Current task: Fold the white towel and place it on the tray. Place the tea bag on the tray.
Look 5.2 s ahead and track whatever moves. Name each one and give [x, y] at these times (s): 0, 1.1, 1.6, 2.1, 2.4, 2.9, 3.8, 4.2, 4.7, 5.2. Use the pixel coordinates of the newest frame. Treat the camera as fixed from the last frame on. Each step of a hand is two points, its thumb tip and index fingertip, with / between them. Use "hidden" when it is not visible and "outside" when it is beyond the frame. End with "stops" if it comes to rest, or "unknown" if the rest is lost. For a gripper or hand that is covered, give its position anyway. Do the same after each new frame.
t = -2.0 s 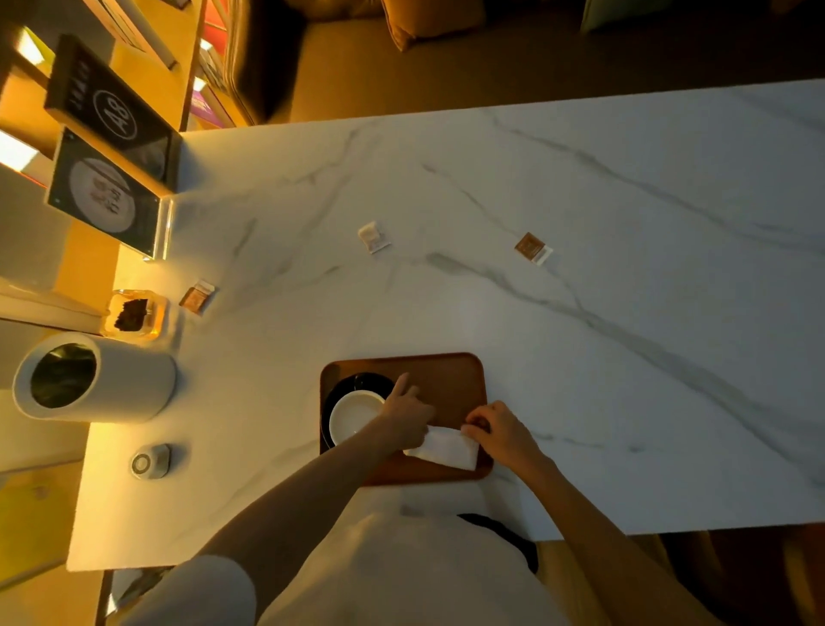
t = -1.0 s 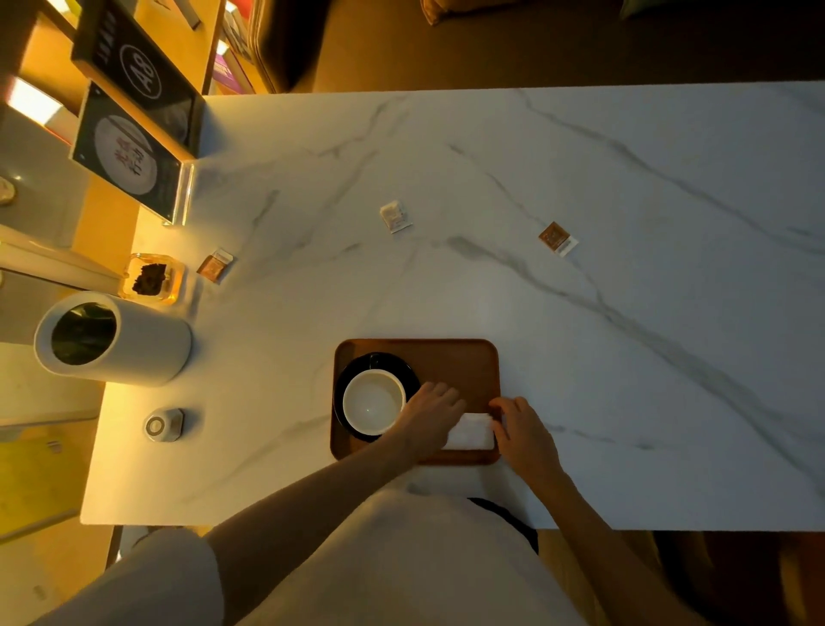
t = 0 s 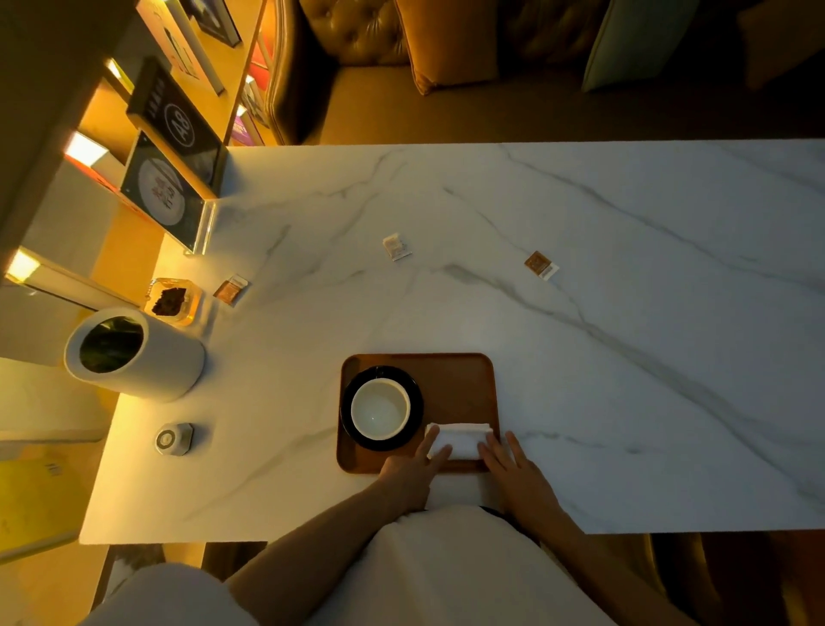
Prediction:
brown and white tea bag: [231, 290] [231, 290] [231, 290] [239, 288] [263, 292] [370, 276] [370, 276] [408, 274] [439, 281] [412, 281]
brown and white tea bag: [541, 266] [541, 266] [541, 266] [541, 266] [541, 266] [541, 266] [541, 266] [541, 266] [538, 263] [480, 272]
left hand: [424, 486]/[450, 441] [350, 352]/[332, 321] [238, 292]/[227, 294] [225, 277]/[221, 273] [256, 274]/[245, 277] [362, 266]/[368, 264] [370, 255]/[376, 263] [410, 259]/[417, 261] [446, 274]/[444, 271] [413, 274]/[421, 269]
right hand: [500, 502]/[486, 452] [405, 345]/[409, 318] [299, 278]/[308, 279] [244, 284]/[256, 295] [254, 280]/[267, 280] [386, 233]/[392, 236] [371, 265]/[364, 260] [412, 261]/[417, 260] [542, 256]/[550, 260] [482, 263]/[475, 261]

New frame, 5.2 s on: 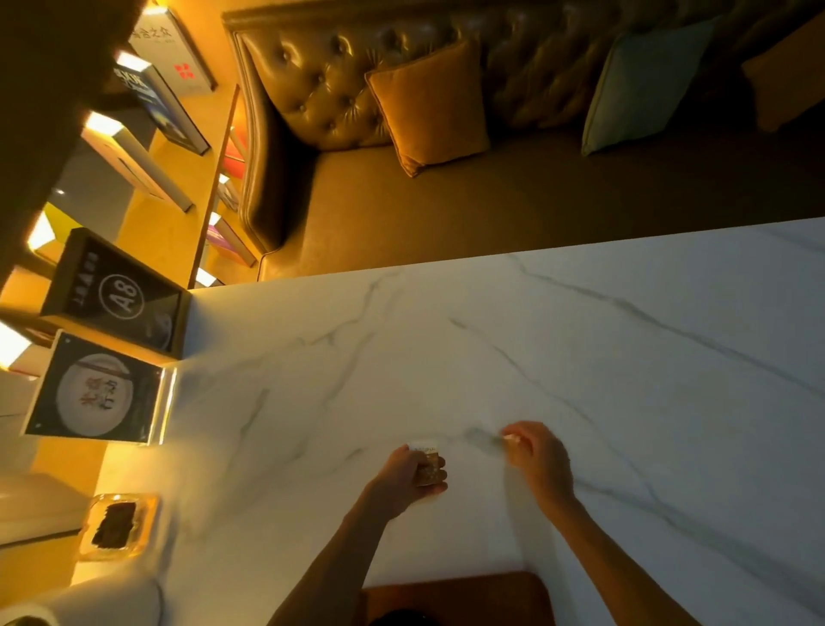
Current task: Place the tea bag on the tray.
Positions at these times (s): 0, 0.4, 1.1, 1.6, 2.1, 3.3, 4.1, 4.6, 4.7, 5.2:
brown and white tea bag: [427, 467] [398, 481] hidden hidden hidden hidden hidden hidden hidden hidden
brown and white tea bag: [512, 441] [414, 473] [401, 455] [399, 458] [395, 472] outside outside outside outside outside
left hand: [428, 468]/[437, 460] [393, 443]/[409, 465] [396, 454]/[393, 433] [394, 466]/[392, 450] [384, 470]/[384, 468] outside outside outside outside outside
right hand: [515, 439]/[506, 437] [430, 457]/[408, 455] [401, 446]/[406, 442] [402, 458]/[405, 441] [407, 463]/[406, 474] outside outside outside outside outside

